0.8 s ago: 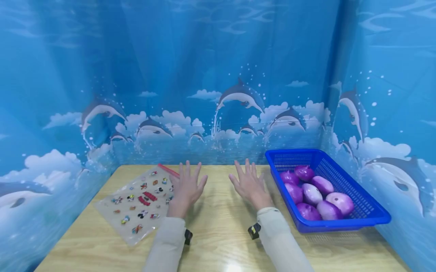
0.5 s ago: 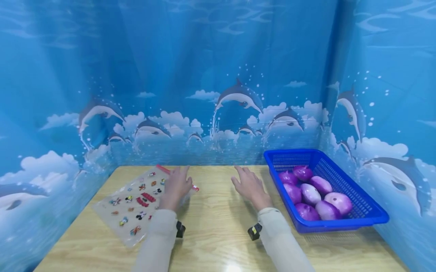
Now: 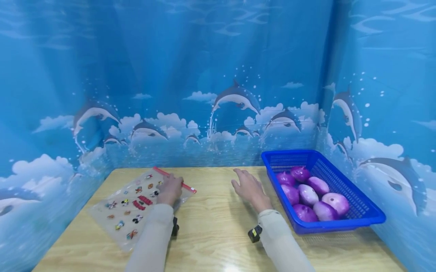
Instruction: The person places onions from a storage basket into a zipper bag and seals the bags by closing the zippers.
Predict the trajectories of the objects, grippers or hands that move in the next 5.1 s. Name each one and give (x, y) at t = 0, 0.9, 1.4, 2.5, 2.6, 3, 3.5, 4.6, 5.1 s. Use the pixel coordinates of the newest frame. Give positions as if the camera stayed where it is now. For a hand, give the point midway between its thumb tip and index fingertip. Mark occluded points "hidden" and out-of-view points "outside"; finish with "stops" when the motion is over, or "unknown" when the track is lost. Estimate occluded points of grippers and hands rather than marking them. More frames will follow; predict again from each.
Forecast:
clear cartoon-print bag with red zipper: (136, 206) (143, 206) (143, 207) (148, 201) (150, 201) (162, 198) (175, 191) (189, 189) (190, 189)
left hand: (181, 187) (180, 190) (173, 192) (177, 190) (178, 188) (184, 183) (194, 179) (193, 173) (198, 177)
right hand: (232, 174) (232, 175) (233, 175) (232, 175) (232, 175) (228, 174) (225, 173) (223, 180) (226, 180)

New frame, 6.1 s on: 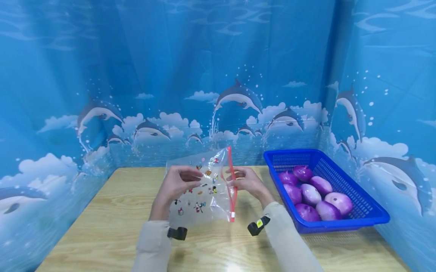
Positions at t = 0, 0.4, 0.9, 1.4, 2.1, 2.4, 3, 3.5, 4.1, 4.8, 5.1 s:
clear cartoon-print bag with red zipper: (199, 190) (200, 192) (196, 192) (198, 196) (195, 197) (194, 199) (198, 201) (197, 199) (193, 194) (194, 195) (195, 198)
left hand: (200, 179) (211, 170) (227, 171) (212, 174) (205, 169) (204, 173) (220, 177) (220, 188) (204, 175) stops

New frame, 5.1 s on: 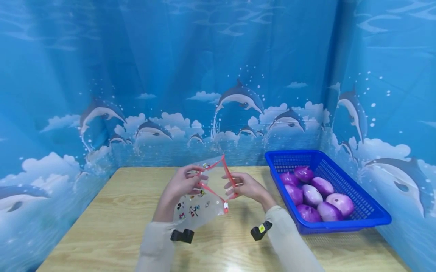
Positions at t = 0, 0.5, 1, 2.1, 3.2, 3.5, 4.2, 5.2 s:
clear cartoon-print bag with red zipper: (196, 198) (197, 202) (198, 205) (200, 206) stops
right hand: (226, 184) (229, 190) (230, 191) (230, 191) (238, 195) (237, 193) (234, 192) (235, 191)

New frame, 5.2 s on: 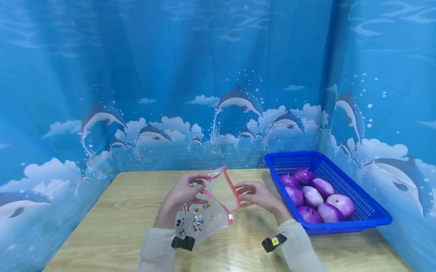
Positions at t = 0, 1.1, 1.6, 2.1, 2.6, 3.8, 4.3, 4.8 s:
right hand: (235, 193) (256, 173) (273, 172) (289, 178) (295, 188) (290, 194) (290, 195) (293, 188)

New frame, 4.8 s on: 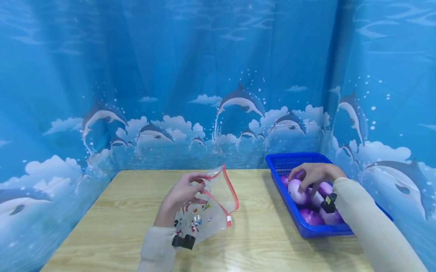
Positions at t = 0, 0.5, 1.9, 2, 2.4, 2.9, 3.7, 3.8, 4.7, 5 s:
clear cartoon-print bag with red zipper: (202, 209) (203, 209) (202, 209) (202, 209) (203, 209) (202, 209) (201, 204) (200, 204) stops
purple and white onion: (298, 191) (298, 181) (251, 185) (249, 185) (245, 185) (237, 185) (229, 185) (228, 184) (228, 184) (198, 204)
left hand: (207, 182) (208, 183) (207, 182) (207, 182) (208, 182) (207, 182) (202, 177) (202, 176) (200, 172) (198, 171)
right hand: (295, 189) (295, 177) (248, 181) (246, 181) (242, 181) (234, 181) (226, 182) stops

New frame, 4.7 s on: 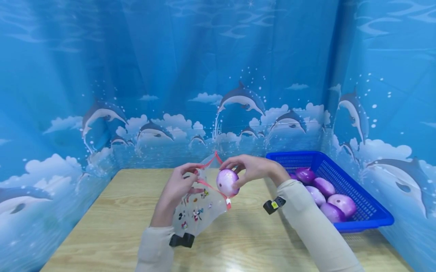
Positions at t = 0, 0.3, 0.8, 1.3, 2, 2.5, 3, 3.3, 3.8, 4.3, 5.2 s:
purple and white onion: (228, 183) (199, 203) stops
right hand: (225, 180) (225, 178) (226, 180) (234, 176) (253, 174) (269, 172) (285, 174) (290, 175) (293, 175) (291, 176) (285, 179)

